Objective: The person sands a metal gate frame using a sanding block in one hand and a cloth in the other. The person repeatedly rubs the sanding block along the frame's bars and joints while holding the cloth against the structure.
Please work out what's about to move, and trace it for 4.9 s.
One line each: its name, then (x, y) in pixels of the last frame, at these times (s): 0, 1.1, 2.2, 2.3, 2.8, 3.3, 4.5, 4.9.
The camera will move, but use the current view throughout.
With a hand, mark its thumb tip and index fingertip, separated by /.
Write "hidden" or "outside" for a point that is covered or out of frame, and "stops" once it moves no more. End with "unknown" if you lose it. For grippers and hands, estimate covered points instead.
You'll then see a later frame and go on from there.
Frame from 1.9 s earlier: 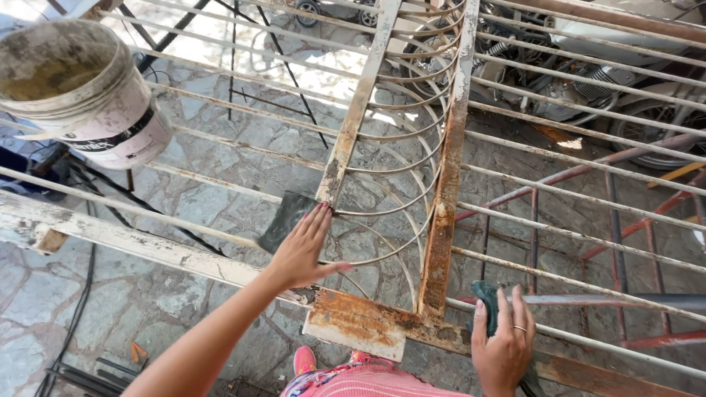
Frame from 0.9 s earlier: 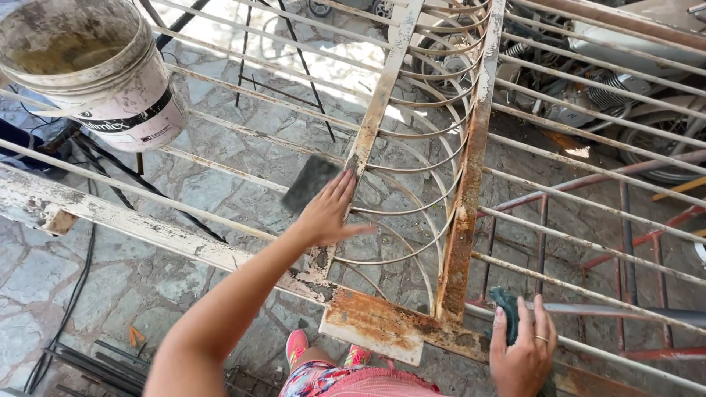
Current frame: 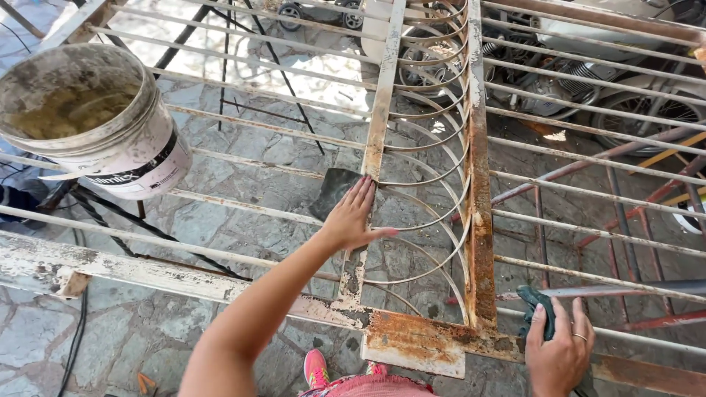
dark gray sandpaper sheet: (338, 195) (337, 206) (329, 238) (334, 208) (334, 214) (328, 236) (333, 230) (331, 229)
left hand: (397, 233)/(374, 181) (404, 239)/(375, 190) (401, 271)/(367, 216) (406, 236)/(371, 189) (405, 245)/(368, 195) (402, 283)/(369, 220) (401, 271)/(374, 215) (401, 274)/(373, 216)

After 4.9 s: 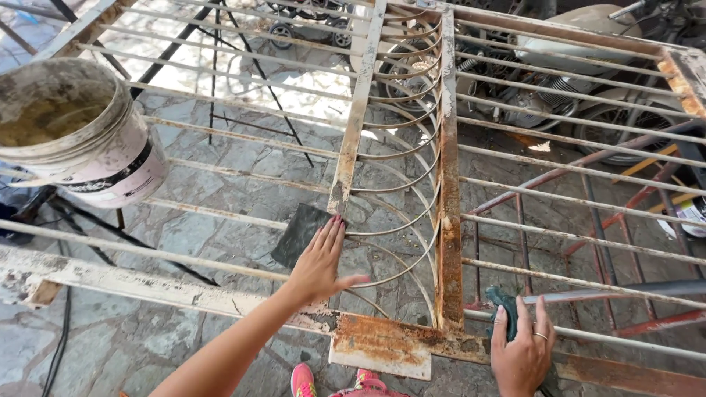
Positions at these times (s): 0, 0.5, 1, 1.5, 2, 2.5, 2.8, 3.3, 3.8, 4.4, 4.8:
dark gray sandpaper sheet: (302, 236) (305, 218) (312, 212) (298, 250) (319, 213) (311, 221) (311, 221) (345, 191) (322, 197) (325, 234) (328, 210)
dark green cloth: (509, 320) (511, 324) (513, 324) (511, 321) (510, 325) (353, 288) (143, 271) (137, 249) stops
left hand: (368, 279)/(343, 223) (368, 252)/(345, 203) (375, 235)/(345, 192) (371, 287)/(340, 228) (363, 200)/(350, 180) (307, 321)/(348, 242) (137, 275)/(138, 265) (158, 240)/(152, 221) (155, 242)/(151, 222) stops
right hand: (500, 312)/(518, 298) (500, 312)/(518, 297) (502, 315)/(520, 301) (505, 312)/(520, 301) (508, 314)/(514, 300) (385, 312)/(375, 254) (291, 292)/(289, 258) (316, 190)/(340, 166) (304, 207)/(320, 178) (294, 241)/(315, 201) (304, 243)/(317, 209)

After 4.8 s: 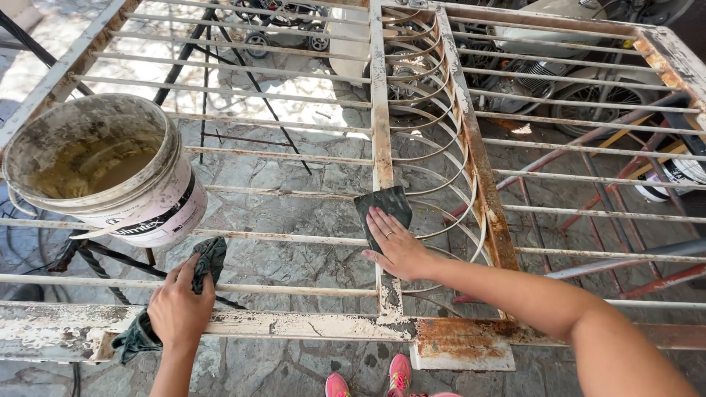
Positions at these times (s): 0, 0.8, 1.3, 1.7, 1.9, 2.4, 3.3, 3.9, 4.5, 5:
dark gray sandpaper sheet: (384, 216) (387, 232) (394, 245) (401, 274) (400, 276) (401, 257) (393, 219) (395, 245) (399, 203) (394, 200)
right hand: (364, 252)/(367, 216) (354, 243)/(372, 200) (356, 255)/(378, 212) (367, 281)/(384, 242) (363, 286)/(376, 246) (357, 282)/(376, 227) (350, 224)/(376, 191) (346, 265)/(365, 221) (359, 211)/(381, 176) (352, 209)/(379, 173)

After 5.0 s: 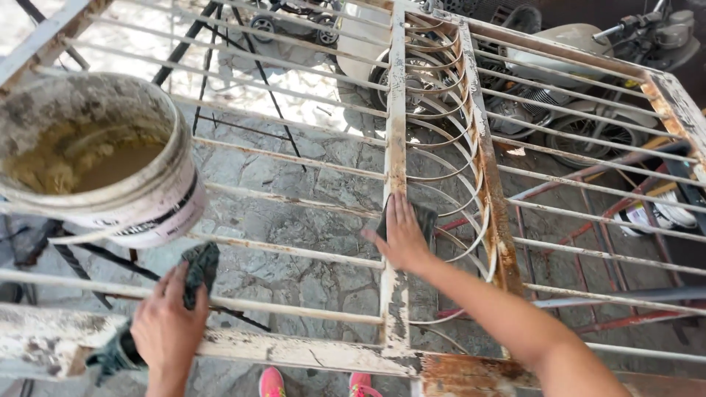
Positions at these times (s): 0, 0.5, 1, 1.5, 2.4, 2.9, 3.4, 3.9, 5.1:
dark gray sandpaper sheet: (407, 226) (401, 256) (402, 196) (406, 296) (408, 239) (407, 245) (410, 278) (409, 193) (405, 289)
dark green cloth: (181, 298) (187, 282) (193, 280) (189, 283) (182, 292) (182, 290) (186, 282) (182, 287) (186, 289)
right hand: (362, 230)/(392, 193) (359, 259)/(391, 222) (365, 186)/(397, 161) (357, 327)/(379, 269) (364, 237)/(398, 205) (359, 242)/(396, 210) (358, 287)/(393, 241) (368, 184)/(402, 162) (356, 303)/(386, 253)

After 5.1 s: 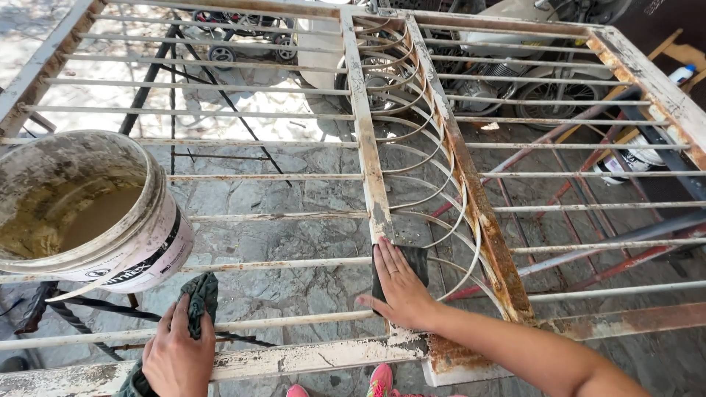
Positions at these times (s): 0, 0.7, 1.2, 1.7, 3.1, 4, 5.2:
dark gray sandpaper sheet: (399, 276) (383, 192) (385, 186) (384, 169) (391, 195) (394, 232) (389, 180)
right hand: (356, 299)/(375, 246) (344, 194)/(369, 163) (343, 194)/(365, 159) (346, 173)/(365, 140) (351, 197)/(374, 165) (361, 268)/(368, 216) (350, 186)/(372, 155)

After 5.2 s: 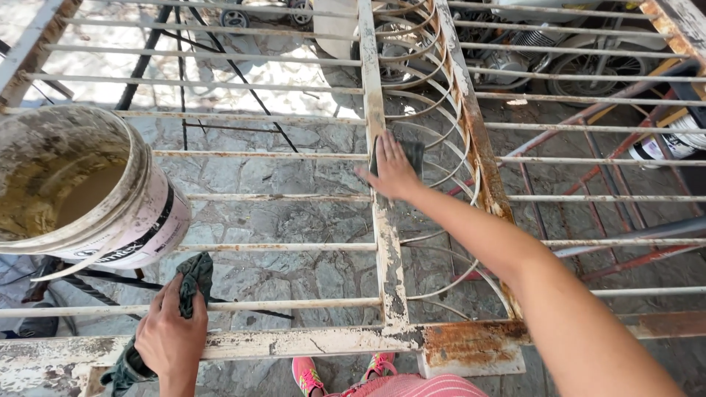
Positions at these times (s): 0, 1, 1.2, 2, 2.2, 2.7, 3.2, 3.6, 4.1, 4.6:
dark gray sandpaper sheet: (396, 162) (393, 205) (386, 223) (383, 186) (393, 186) (360, 262) (370, 270) (368, 272) (364, 237) (363, 245)
right hand: (354, 167)/(379, 134) (349, 212)/(378, 168) (343, 230)/(364, 185) (343, 186)/(367, 149) (354, 180)/(383, 148) (349, 256)/(365, 212) (347, 300)/(376, 241) (350, 298)/(372, 244) (343, 250)/(370, 206) (339, 261)/(364, 214)

